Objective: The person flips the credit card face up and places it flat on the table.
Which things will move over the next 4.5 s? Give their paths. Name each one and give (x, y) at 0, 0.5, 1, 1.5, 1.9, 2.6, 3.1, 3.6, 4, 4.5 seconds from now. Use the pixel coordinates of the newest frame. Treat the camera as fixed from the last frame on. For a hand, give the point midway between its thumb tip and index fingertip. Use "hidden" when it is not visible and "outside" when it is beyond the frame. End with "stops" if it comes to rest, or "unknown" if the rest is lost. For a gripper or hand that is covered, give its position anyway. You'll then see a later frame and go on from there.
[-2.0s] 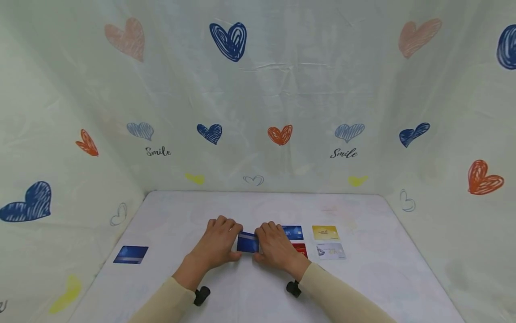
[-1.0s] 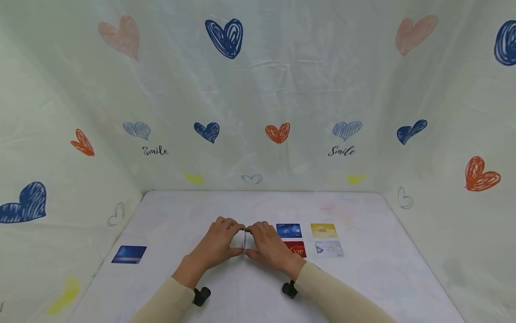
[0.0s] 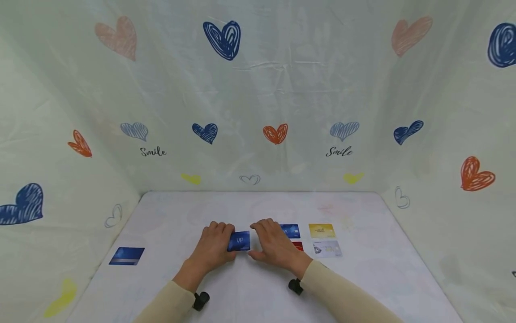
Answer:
blue VIP card: (238, 240) (243, 243) (243, 244) (242, 245) (243, 244) (244, 245) (244, 245) (244, 244) (248, 237) (251, 232)
left hand: (231, 246) (233, 247) (231, 247) (230, 249) (231, 248) (231, 248) (233, 259) (239, 266) (245, 259) (247, 252)
right hand: (246, 242) (247, 246) (247, 247) (247, 247) (249, 247) (249, 246) (249, 256) (246, 267) (249, 258) (252, 252)

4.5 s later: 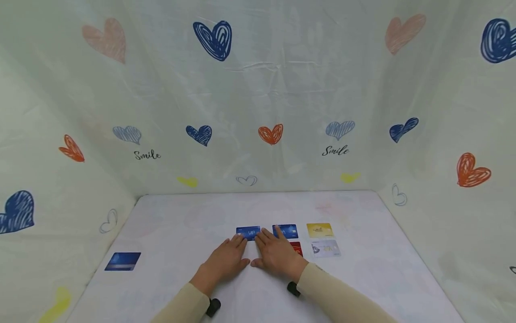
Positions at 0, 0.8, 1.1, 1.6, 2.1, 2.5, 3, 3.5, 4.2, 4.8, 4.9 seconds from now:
blue VIP card: (123, 261) (123, 261) (123, 261) (123, 261) (123, 261) (123, 261) (123, 261) (121, 260) (135, 257) (190, 253) (202, 254)
left hand: (244, 254) (246, 256) (245, 255) (244, 255) (245, 255) (243, 256) (210, 253) (145, 257) (148, 264) (202, 268) (213, 271)

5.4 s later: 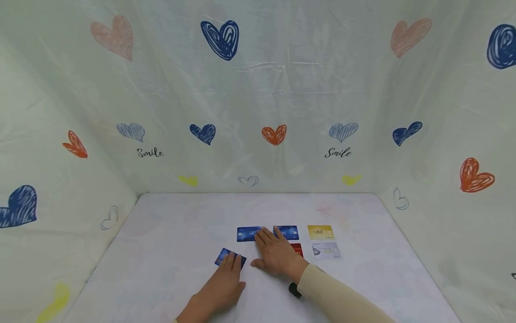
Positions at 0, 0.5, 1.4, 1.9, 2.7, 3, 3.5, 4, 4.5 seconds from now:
blue VIP card: (231, 259) (241, 261) (245, 263) (245, 263) (244, 264) (244, 260) (244, 254) (245, 251) (245, 250)
left hand: (240, 274) (229, 269) (236, 266) (236, 268) (234, 268) (233, 264) (235, 257) (238, 254) (239, 254)
right hand: (250, 253) (244, 272) (250, 269) (249, 269) (249, 267) (249, 265) (247, 260) (245, 257) (244, 255)

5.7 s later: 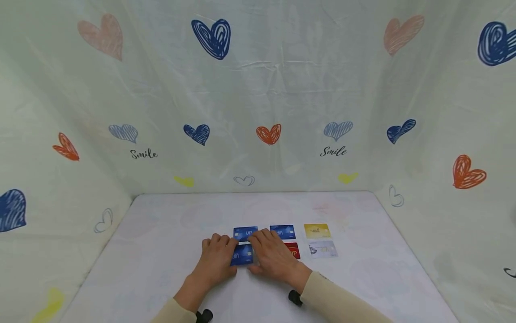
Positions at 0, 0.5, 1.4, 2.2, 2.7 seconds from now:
left hand: (233, 258) (233, 259) (234, 259) (240, 272) (243, 276)
right hand: (244, 256) (249, 258) (250, 259) (250, 269) (251, 273)

